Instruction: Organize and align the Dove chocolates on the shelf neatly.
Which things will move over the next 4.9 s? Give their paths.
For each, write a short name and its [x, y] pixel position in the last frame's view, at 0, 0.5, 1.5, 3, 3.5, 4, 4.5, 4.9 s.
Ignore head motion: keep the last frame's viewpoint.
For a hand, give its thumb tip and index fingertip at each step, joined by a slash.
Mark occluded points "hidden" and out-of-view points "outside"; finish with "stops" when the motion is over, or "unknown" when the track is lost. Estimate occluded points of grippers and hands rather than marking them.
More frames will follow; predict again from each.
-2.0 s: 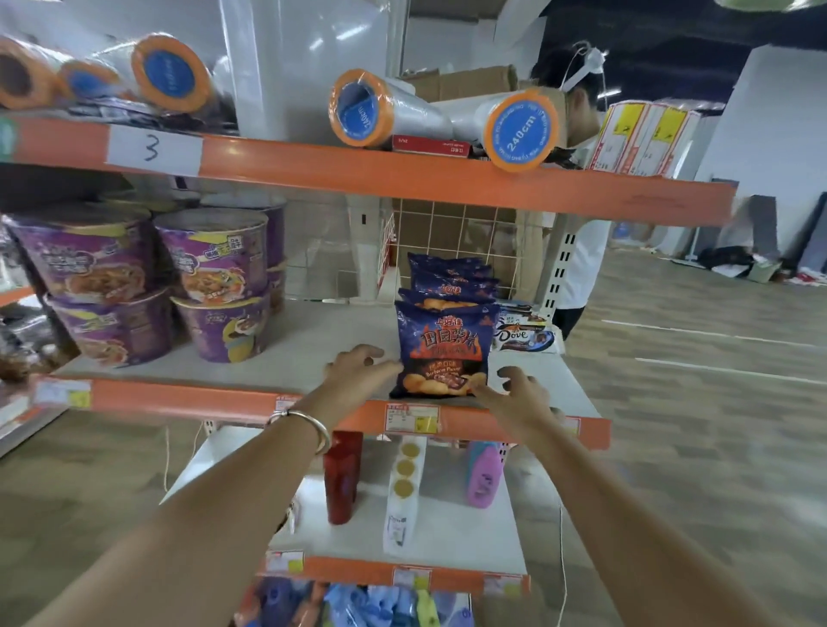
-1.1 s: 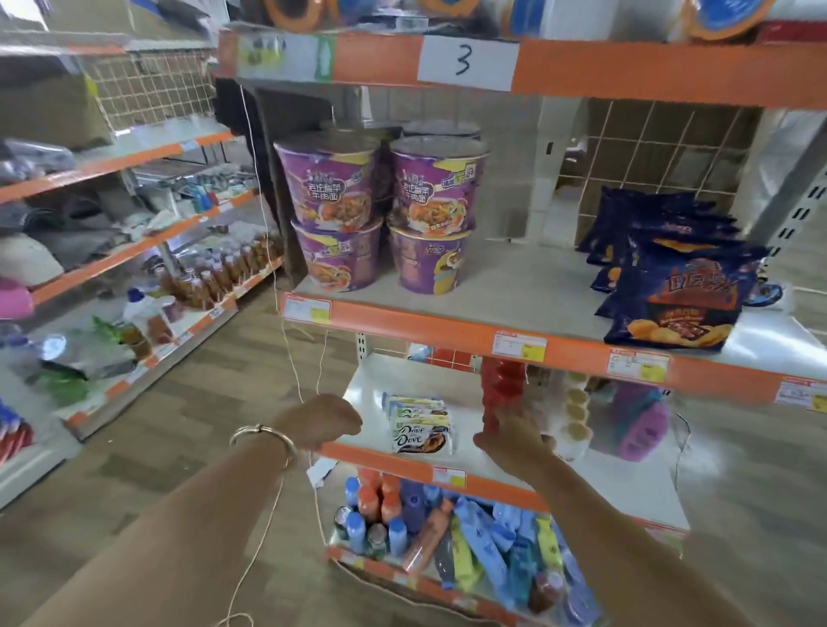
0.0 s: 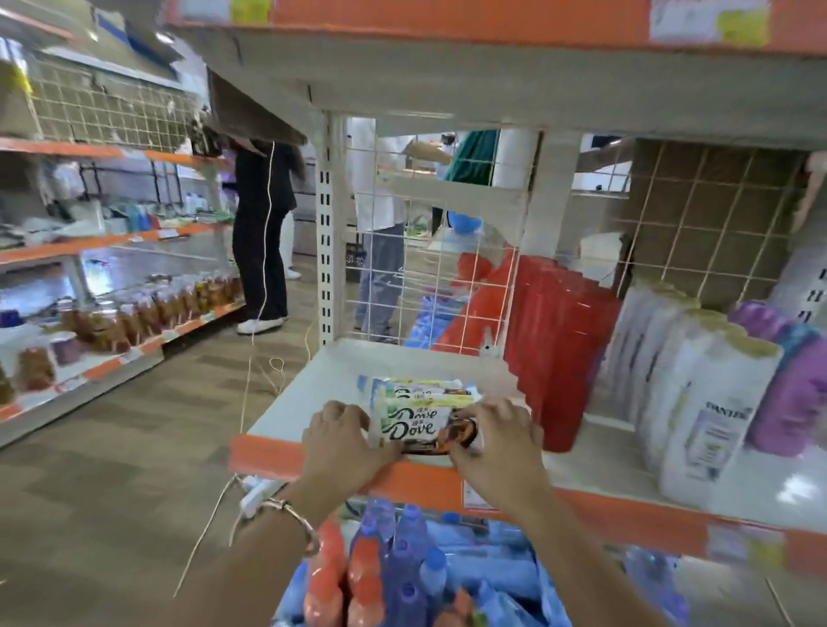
white and brown Dove chocolate bar: [424, 434] [431, 440] [423, 450] hidden hidden hidden outside outside
white and blue Dove chocolate bar: [424, 415] [424, 415] [435, 425] [724, 54] hidden hidden outside outside
left hand: [403, 441]/[369, 419] [403, 448]/[382, 431] [396, 441]/[389, 424] [547, 19]/outside unknown
right hand: [448, 438]/[457, 410] [438, 455]/[452, 439] [459, 443]/[472, 418] [775, 96]/outside unknown

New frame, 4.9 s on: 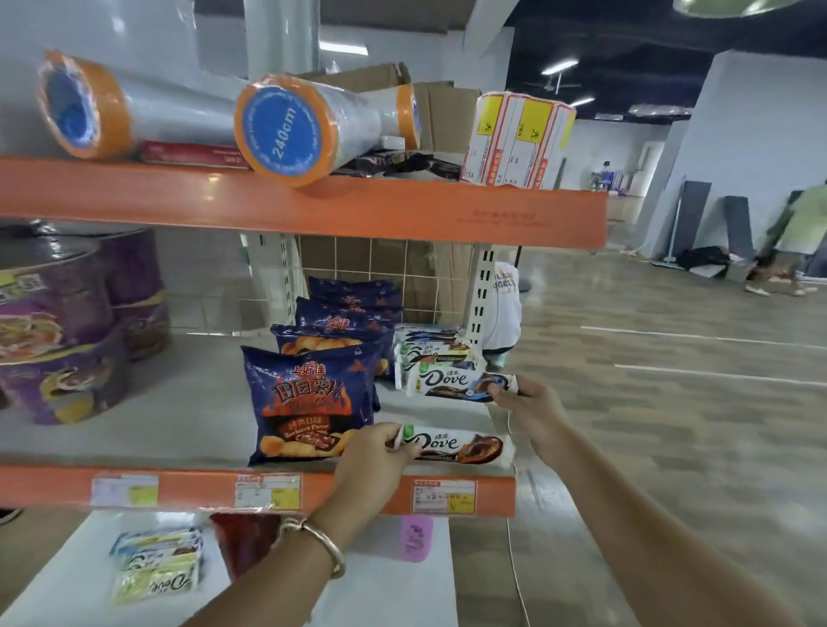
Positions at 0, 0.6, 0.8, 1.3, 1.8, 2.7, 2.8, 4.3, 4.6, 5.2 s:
white and brown Dove chocolate bar: [454, 446] [463, 432] [462, 431] [458, 429] [446, 377] [423, 382] [423, 382] hidden hidden hidden
white and blue Dove chocolate bar: [463, 383] [440, 373] [437, 373] [444, 367] [444, 367] hidden hidden hidden hidden hidden
left hand: [425, 441]/[423, 452] [424, 437]/[425, 441] [424, 438]/[425, 441] [424, 432]/[426, 436] [408, 442]/[410, 413] [400, 464]/[416, 450] [386, 483]/[401, 471] outside [30, 624]/[59, 594] [122, 589]/[107, 570]
right hand: [489, 389]/[487, 390] [461, 371]/[471, 371] [463, 370]/[486, 366] [490, 444]/[484, 441] [480, 377]/[482, 391] [537, 445]/[534, 463] [546, 461]/[537, 483] outside [163, 589]/[179, 561] [151, 596]/[188, 559]

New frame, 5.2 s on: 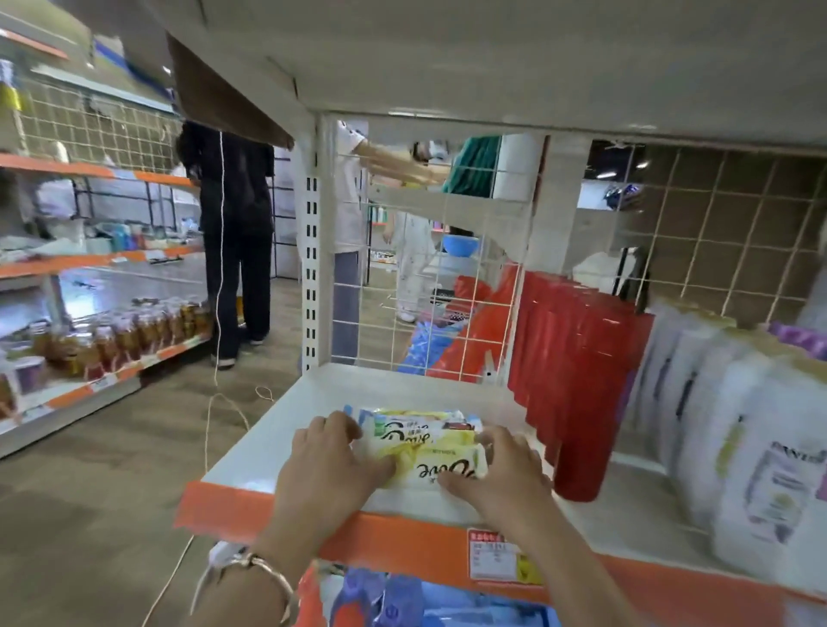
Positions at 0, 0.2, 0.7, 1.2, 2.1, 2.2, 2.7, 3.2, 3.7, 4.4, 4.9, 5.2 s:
yellow Dove chocolate bar: [426, 464] [429, 466] [423, 464] [426, 458] [423, 488] [426, 486] [423, 487] [426, 472] [386, 317] hidden hidden outside
yellow Dove chocolate bar: [420, 437] [420, 437] [420, 437] [423, 440] [430, 446] [428, 447] [442, 453] [444, 426] [428, 295] hidden hidden hidden
left hand: [396, 450]/[362, 426] [402, 452]/[364, 422] [399, 450]/[363, 441] [394, 462]/[383, 442] [390, 474]/[385, 457] [390, 473]/[384, 458] [390, 471]/[388, 458] [392, 461]/[387, 448] [335, 317]/[323, 325] unknown
right hand: [436, 471]/[469, 436] [428, 486]/[466, 451] [447, 473]/[467, 409] [459, 466]/[478, 415] [467, 461]/[476, 451] [476, 453]/[481, 453] [457, 465]/[476, 451] [469, 432]/[468, 421] [467, 302]/[493, 345] unknown

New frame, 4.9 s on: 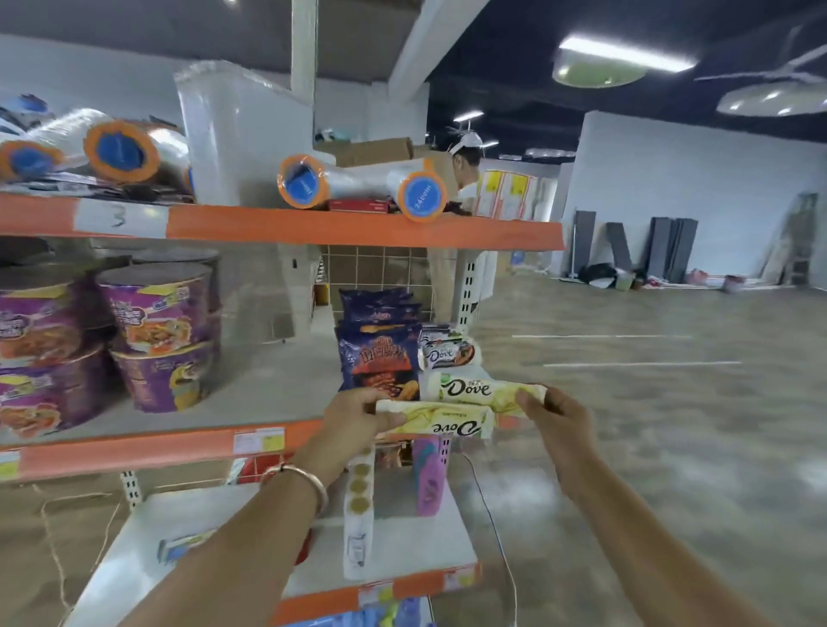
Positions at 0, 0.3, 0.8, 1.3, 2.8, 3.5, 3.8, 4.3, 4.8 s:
yellow Dove chocolate bar: [435, 420] [483, 401] [475, 384] [471, 374] [457, 362] [457, 364] [457, 364] [457, 364] hidden
yellow Dove chocolate bar: [488, 393] [517, 369] [488, 345] [462, 350] [456, 346] hidden hidden hidden hidden
left hand: [407, 415]/[398, 404] [457, 393]/[446, 386] [444, 379]/[447, 377] [443, 368]/[444, 357] [458, 367]/[449, 349] [475, 415]/[467, 388] [415, 494]/[399, 459] [193, 614]/[180, 589] [61, 613]/[69, 592]
right hand: [516, 398]/[513, 402] [534, 376]/[531, 371] [506, 353]/[503, 351] [472, 349]/[473, 347] [475, 360]/[481, 358] [532, 435]/[541, 431] [510, 504]/[512, 500] [401, 589]/[396, 563] [220, 583]/[228, 569]

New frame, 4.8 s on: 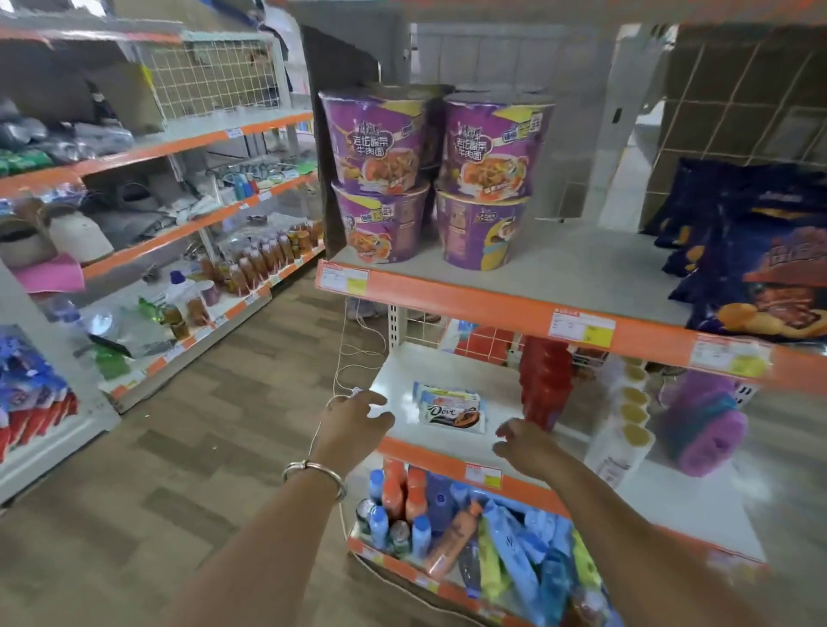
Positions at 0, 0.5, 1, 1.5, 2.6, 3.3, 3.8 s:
white and brown Dove chocolate bar: [451, 415] [451, 415] [449, 418] [449, 419] [442, 430] [444, 426] [437, 414]
left hand: [389, 417]/[390, 402] [429, 417]/[410, 403] [431, 418]/[417, 406] [423, 419]/[418, 413] [423, 434]/[425, 430] [423, 430]/[422, 428] [414, 423]/[407, 423]
right hand: [496, 448]/[497, 437] [458, 425]/[472, 408] [467, 429]/[468, 420] [452, 430]/[470, 420] [475, 421]/[468, 420] [472, 412]/[471, 405] [462, 398]/[458, 392]

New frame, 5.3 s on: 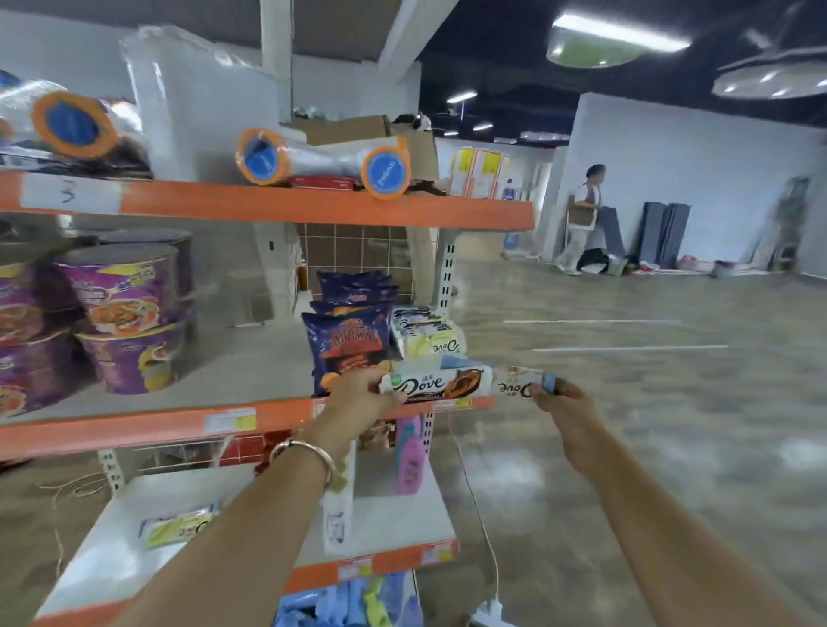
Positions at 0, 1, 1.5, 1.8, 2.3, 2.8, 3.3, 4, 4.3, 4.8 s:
white and brown Dove chocolate bar: [437, 383] [458, 368] [450, 363] [451, 364] [445, 359] [440, 346] [438, 348] [438, 348] [438, 348] hidden
light blue and pink Dove chocolate bar: [507, 381] [446, 343] [434, 343] [435, 346] [439, 334] [439, 334] hidden hidden hidden hidden
left hand: [406, 395]/[409, 383] [439, 369]/[435, 372] [429, 362]/[419, 357] [429, 366]/[420, 359] [424, 363]/[422, 365] [423, 363]/[418, 346] [441, 366]/[438, 352] [301, 544]/[296, 527] outside/[175, 608] outside
right hand: [530, 394]/[524, 384] [469, 348]/[465, 344] [450, 347]/[457, 346] [457, 332]/[464, 333] [461, 365]/[461, 359] [454, 350]/[473, 352] [475, 367]/[483, 375] [468, 498]/[468, 501] [389, 547]/[394, 559] [214, 541]/[212, 547]

